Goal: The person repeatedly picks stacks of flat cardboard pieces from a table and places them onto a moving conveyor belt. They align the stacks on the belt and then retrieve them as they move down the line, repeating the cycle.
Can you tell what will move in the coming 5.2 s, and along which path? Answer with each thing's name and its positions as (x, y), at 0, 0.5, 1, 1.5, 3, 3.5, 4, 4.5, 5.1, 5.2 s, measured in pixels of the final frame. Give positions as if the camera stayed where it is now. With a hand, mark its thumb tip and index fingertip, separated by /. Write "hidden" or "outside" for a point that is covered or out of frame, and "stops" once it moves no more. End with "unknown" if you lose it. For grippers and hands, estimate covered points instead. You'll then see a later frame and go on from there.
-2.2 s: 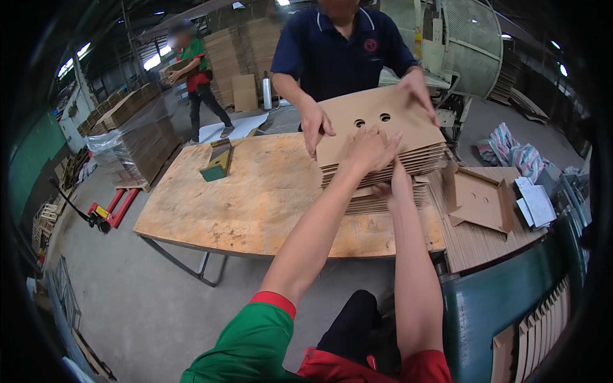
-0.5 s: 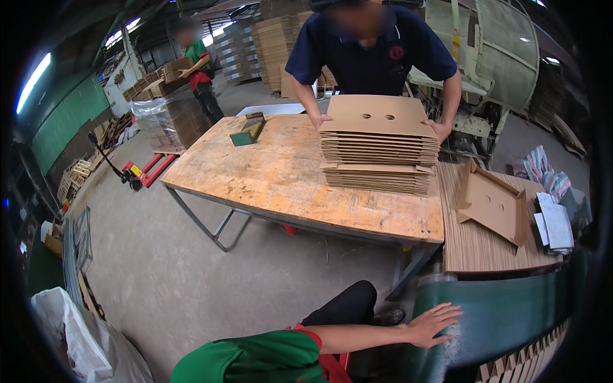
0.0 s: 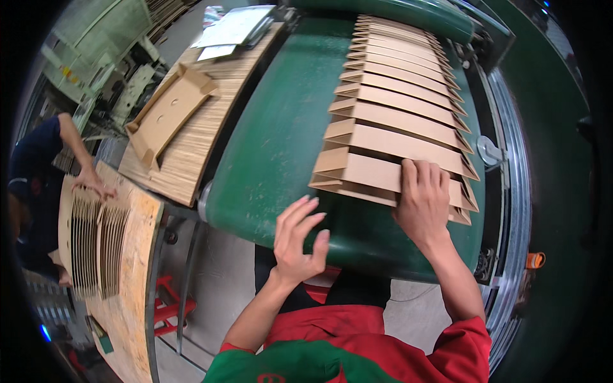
stack of folded cardboard trays: (397, 144) (412, 127) (410, 128) (401, 128) (398, 164) (406, 192) (397, 187) (388, 201) (382, 190) (382, 195)
left hand: (322, 229)/(319, 212) (372, 165)/(396, 116) (373, 172)/(391, 131) (373, 176)/(390, 137) (367, 216)/(394, 164) (361, 223)/(391, 172) (363, 229)/(384, 185) (362, 250)/(383, 204) (365, 255)/(387, 208) (370, 248)/(391, 203)
right hand: (404, 188)/(408, 167) (398, 162)/(401, 161) (412, 170)/(410, 154) (395, 106)/(409, 84) (407, 238)/(424, 210) (410, 248)/(409, 232) (393, 174)/(408, 138) (379, 148)/(412, 156) (412, 117)/(410, 101) (416, 115)/(411, 99)

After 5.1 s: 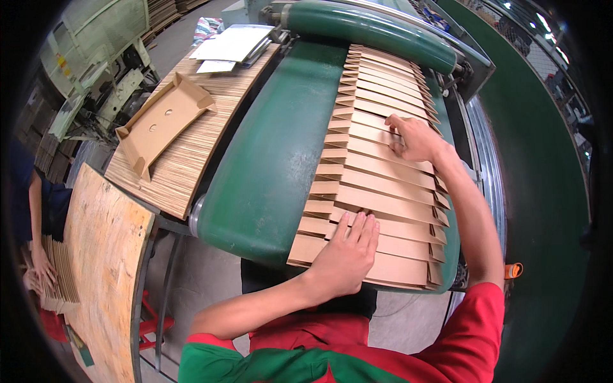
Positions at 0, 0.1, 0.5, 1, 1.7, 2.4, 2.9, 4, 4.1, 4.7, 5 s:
stack of folded cardboard trays: (378, 203) (379, 204) (388, 170) (382, 190) (387, 183) (344, 204) (82, 262) (90, 256) stops
stack of folded cardboard trays: hidden hidden hidden hidden (389, 73) (389, 73) (389, 73) (404, 128) (401, 129) (393, 100) (393, 105)
left hand: (353, 265)/(373, 223) (357, 259)/(376, 218) (380, 215)/(390, 186) (362, 241)/(376, 210) (361, 215)/(382, 118) (263, 301)/(137, 226) (79, 236)/(85, 245) (352, 192)/(360, 160) (363, 167)/(379, 140) (371, 126)/(384, 103) (363, 131)/(376, 109)
right hand: (395, 143)/(393, 129) (398, 141)/(394, 127) (395, 120)/(395, 108) (390, 147)/(389, 143) (379, 109)/(386, 118) (347, 203)/(334, 139) (103, 281)/(85, 273) (387, 177)/(391, 154) (392, 159)/(395, 149) (391, 129)/(390, 109) (399, 148)/(398, 123)

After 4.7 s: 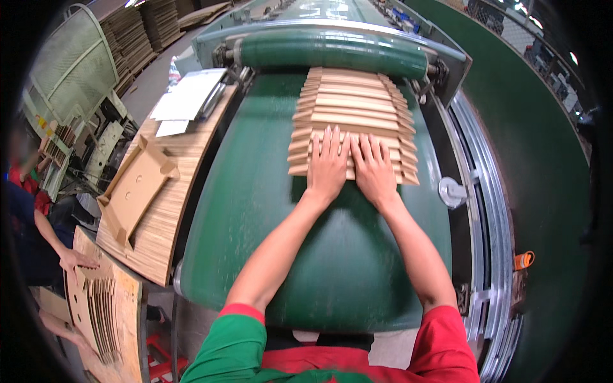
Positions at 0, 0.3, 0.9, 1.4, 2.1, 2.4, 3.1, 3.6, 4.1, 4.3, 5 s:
stack of folded cardboard trays: (352, 134) (352, 141) (352, 149) (351, 151) (351, 166) (351, 173) (349, 183) (346, 191) (327, 303) (335, 287) (344, 232)
left hand: (337, 163)/(347, 135) (330, 170)/(338, 145) (339, 180)/(349, 138) (342, 184)/(344, 172) (339, 205)/(344, 183) (338, 213)/(344, 190) (339, 220)/(346, 192) (349, 223)/(353, 199) (334, 337)/(336, 320) (336, 322)/(343, 305) (337, 266)/(334, 178)
right hand: (360, 162)/(356, 140) (371, 181)/(365, 156) (367, 191)/(366, 185) (359, 171)/(363, 162) (344, 152)/(365, 129) (338, 156)/(358, 160) (354, 132)/(360, 125) (351, 140)/(355, 142) (346, 242)/(349, 236) (351, 213)/(354, 207) (378, 251)/(348, 158)

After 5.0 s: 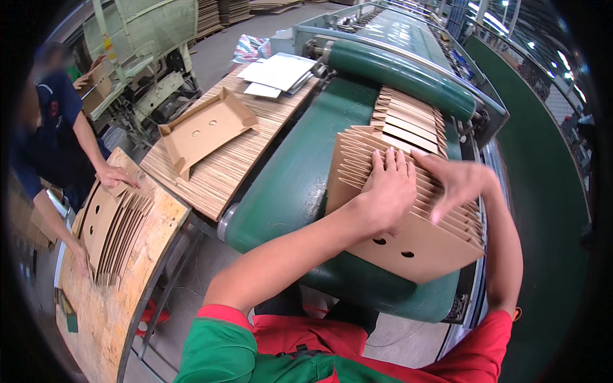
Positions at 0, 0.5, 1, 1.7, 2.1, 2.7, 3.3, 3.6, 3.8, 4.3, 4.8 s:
stack of folded cardboard trays: (404, 201) (402, 220) (408, 241) (367, 252) (60, 187) (73, 198) (76, 212) (83, 219) stops
stack of folded cardboard trays: (410, 123) (410, 123) (410, 123) (410, 123) (410, 123) (410, 123) (410, 123) (410, 123) (394, 199) (414, 188) (416, 176)
left hand: (388, 231)/(405, 163) (332, 157)/(365, 161) (359, 257)/(370, 194) (350, 257)/(332, 182) unknown
right hand: (427, 216)/(414, 154) (411, 240)/(422, 162) (411, 257)/(419, 203) (369, 269)/(384, 202) (63, 122)/(87, 103) (77, 183)/(109, 184) (96, 240)/(111, 226) (350, 240)/(352, 214) (407, 244)/(434, 223) (413, 239)/(434, 223) (447, 207)/(460, 202)

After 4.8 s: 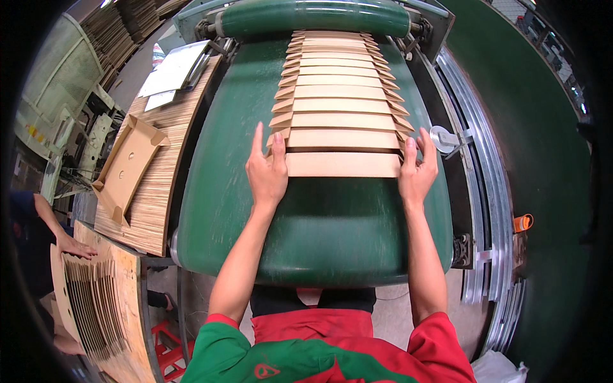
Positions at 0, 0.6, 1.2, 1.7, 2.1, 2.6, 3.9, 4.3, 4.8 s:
stack of folded cardboard trays: (340, 124) (339, 93) (341, 80) (342, 79) (339, 84) (337, 89) (336, 109) (335, 113) (335, 128)
left hand: (279, 138)/(259, 129) (293, 105)/(272, 92) (319, 100)/(295, 73) (325, 105)/(294, 72) (331, 114)/(337, 87) (336, 123)/(334, 122) (333, 144)/(338, 137) (336, 140)/(341, 126) (341, 152)/(338, 145)
right hand: (408, 143)/(424, 132) (402, 106)/(409, 101) (393, 95)/(403, 86) (356, 125)/(353, 104) (355, 132)/(353, 124) (356, 113)/(357, 108) (326, 100)/(347, 91) (346, 95)/(353, 87) (323, 109)/(346, 97)

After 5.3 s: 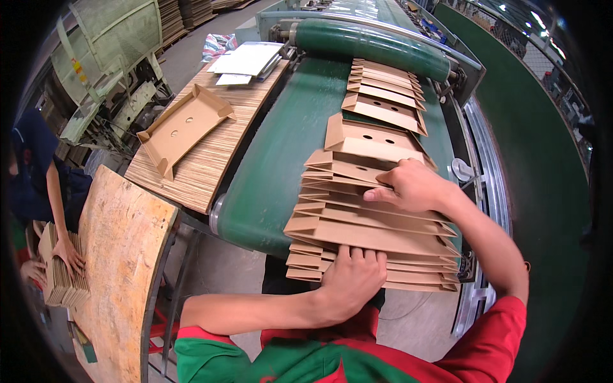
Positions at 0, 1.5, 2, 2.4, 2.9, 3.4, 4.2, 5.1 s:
stack of folded cardboard trays: (372, 222) (54, 304) (95, 258) (93, 258) (95, 258) (166, 184) stops
stack of folded cardboard trays: (381, 113) (381, 113) (381, 113) (379, 135) (388, 138) (390, 127) (393, 95) (391, 112)
left hand: (364, 269)/(367, 255) (105, 262)/(84, 228) (112, 277)/(88, 260) (105, 290)/(85, 262) (104, 293)/(75, 260) (351, 162)/(357, 122) (359, 109)/(371, 90) (382, 129)/(385, 115)
right hand: (367, 193)/(394, 188) (125, 233)/(96, 220) (301, 235)/(291, 222) (380, 183)/(379, 157) (407, 179)/(401, 161) (416, 171)/(416, 142) (419, 128)/(420, 103) (400, 144)/(400, 140)

